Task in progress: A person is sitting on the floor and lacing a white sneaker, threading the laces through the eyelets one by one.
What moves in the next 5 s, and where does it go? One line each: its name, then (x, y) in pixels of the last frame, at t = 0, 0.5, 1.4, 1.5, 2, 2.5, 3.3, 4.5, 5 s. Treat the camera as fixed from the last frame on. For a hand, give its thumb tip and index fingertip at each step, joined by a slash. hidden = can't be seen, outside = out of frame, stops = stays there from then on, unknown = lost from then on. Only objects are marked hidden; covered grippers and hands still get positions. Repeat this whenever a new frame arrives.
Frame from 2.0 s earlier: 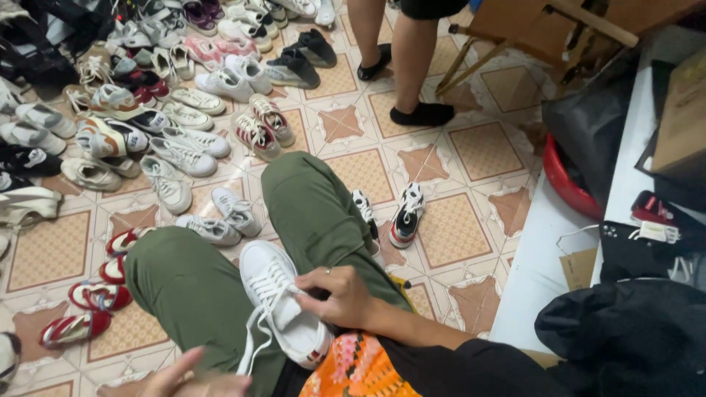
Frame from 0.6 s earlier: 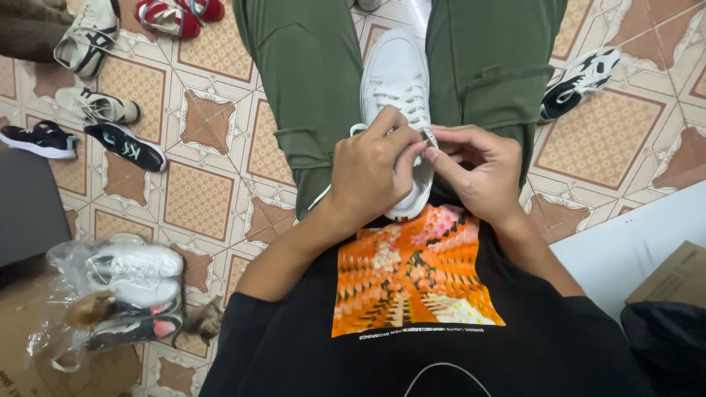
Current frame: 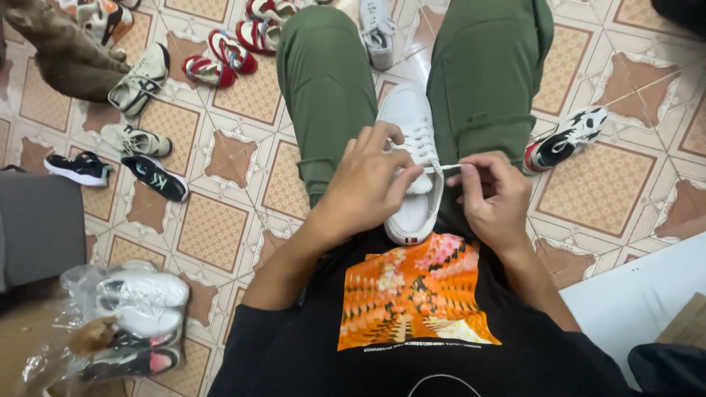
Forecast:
white sneaker with striped heel tab: (409, 160) (411, 169) (404, 168) (403, 166) (403, 157) (396, 167) (402, 169) (406, 163) (401, 163)
white shoelace: (419, 152) (421, 158) (407, 159) (406, 157) (406, 148) (401, 151) stops
left hand: (418, 173)/(406, 177) (408, 175)/(400, 179) (389, 208)/(377, 195) (389, 205)/(377, 192) (387, 202)/(380, 184) (413, 196)/(400, 174) (404, 165)/(416, 164) (399, 173)/(402, 171) (371, 174)/(367, 181)
right hand: (469, 164)/(462, 164) (586, 158)/(586, 157) (544, 161)/(550, 142) (477, 177)/(478, 159) (470, 180)/(468, 173) (429, 178)/(407, 170) (422, 180)/(429, 177) (435, 163)/(438, 166) (462, 161)/(464, 166)

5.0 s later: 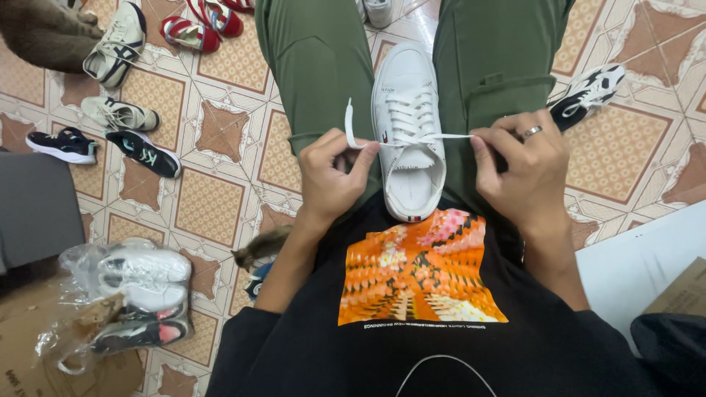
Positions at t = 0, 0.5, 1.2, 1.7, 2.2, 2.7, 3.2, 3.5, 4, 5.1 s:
left hand: (375, 144)/(370, 151) (390, 145)/(393, 140) (385, 121)/(387, 113) (383, 116)/(386, 113) (381, 110)/(381, 109) (377, 117)/(385, 115) (381, 119)/(379, 121) (383, 117)/(375, 118) (385, 121)/(389, 123) (386, 133)/(386, 127)
right hand: (475, 132)/(477, 139) (447, 137)/(443, 136) (439, 107)/(432, 100) (435, 105)/(432, 100) (427, 99)/(430, 96) (424, 109)/(420, 105) (416, 114)/(421, 116) (432, 107)/(433, 101) (430, 114)/(430, 113) (437, 121)/(429, 119)

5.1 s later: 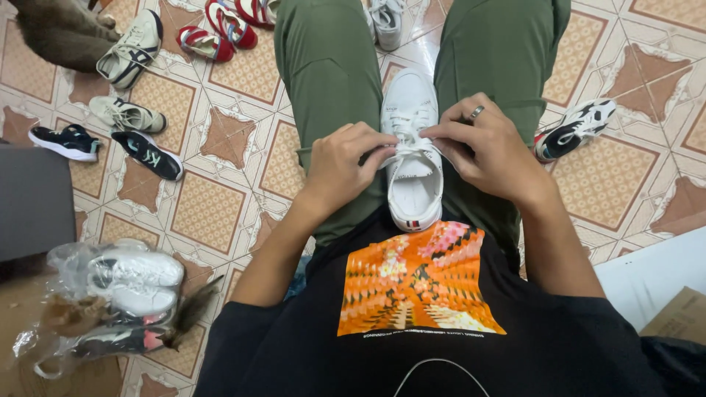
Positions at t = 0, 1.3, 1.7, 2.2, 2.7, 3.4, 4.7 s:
left hand: (392, 149)/(392, 144) (394, 153)/(399, 155) (393, 151)/(395, 150) (397, 156)/(403, 149) (396, 158)/(401, 157) (412, 160)/(417, 162) (323, 163)/(338, 133)
right hand: (440, 139)/(433, 137) (441, 147)/(443, 149) (438, 145)/(438, 142) (437, 152)/(435, 146) (431, 147)/(429, 152) (432, 143)/(422, 159) (503, 139)/(497, 132)

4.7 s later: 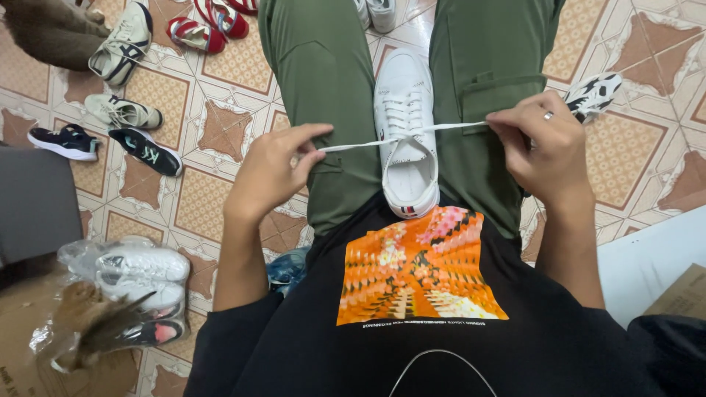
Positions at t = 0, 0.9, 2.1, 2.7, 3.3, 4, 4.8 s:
white sneaker with striped heel tab: (406, 135) (412, 151) (434, 174) (436, 163) (432, 168) (420, 161) (409, 148)
white shoelace: (404, 121) (411, 133) (428, 150) (429, 137) (426, 138) (412, 133) (408, 125)
left hand: (317, 160)/(330, 129) (347, 165)/(364, 160) (404, 154)/(408, 143) (405, 157)/(400, 133) (413, 163)/(415, 147) (396, 147)/(390, 136) (425, 146)/(418, 144)
right hand: (501, 125)/(493, 118) (465, 139)/(454, 131) (444, 142)/(443, 121) (453, 159)/(451, 134) (444, 148)/(447, 131) (427, 154)/(431, 135) (419, 141)/(426, 116)

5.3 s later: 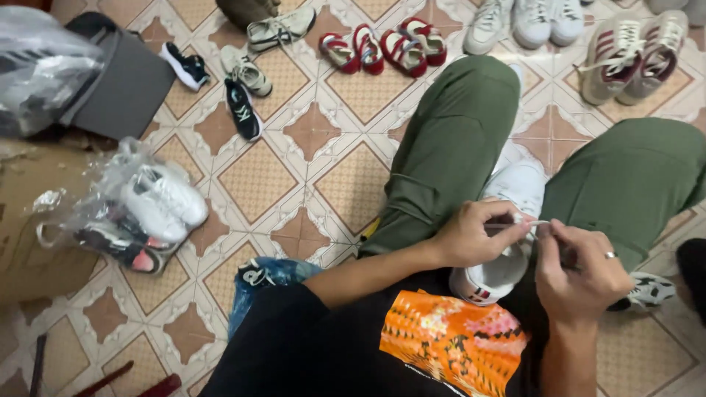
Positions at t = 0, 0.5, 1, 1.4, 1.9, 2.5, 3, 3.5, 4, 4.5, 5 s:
white sneaker with striped heel tab: (501, 232) (497, 230) (496, 235) (497, 233) (518, 223) (531, 229) (532, 230) (531, 219) (577, 222) (561, 148) (564, 172)
white shoelace: (522, 216) (522, 211) (522, 219) (515, 213) (508, 212) (524, 216) (534, 223) (529, 219) (671, 119) stops
left hand: (521, 231)/(522, 226) (519, 232)/(528, 218) (503, 240)/(529, 238) (496, 235)/(521, 236) (497, 218)/(517, 223) (511, 217)/(517, 212) (506, 227)/(504, 221) (498, 248)/(507, 239) (529, 265)/(532, 251) (554, 183)/(554, 177) (566, 217)/(564, 218)
right hand: (550, 230)/(559, 226) (527, 239)/(535, 234) (530, 244)/(536, 236) (521, 234)/(519, 226) (511, 215)/(510, 218) (540, 222)/(538, 221) (540, 239)/(548, 242) (547, 243)/(552, 246) (621, 294)/(619, 299) (670, 325)/(661, 333) (661, 298)/(648, 314)

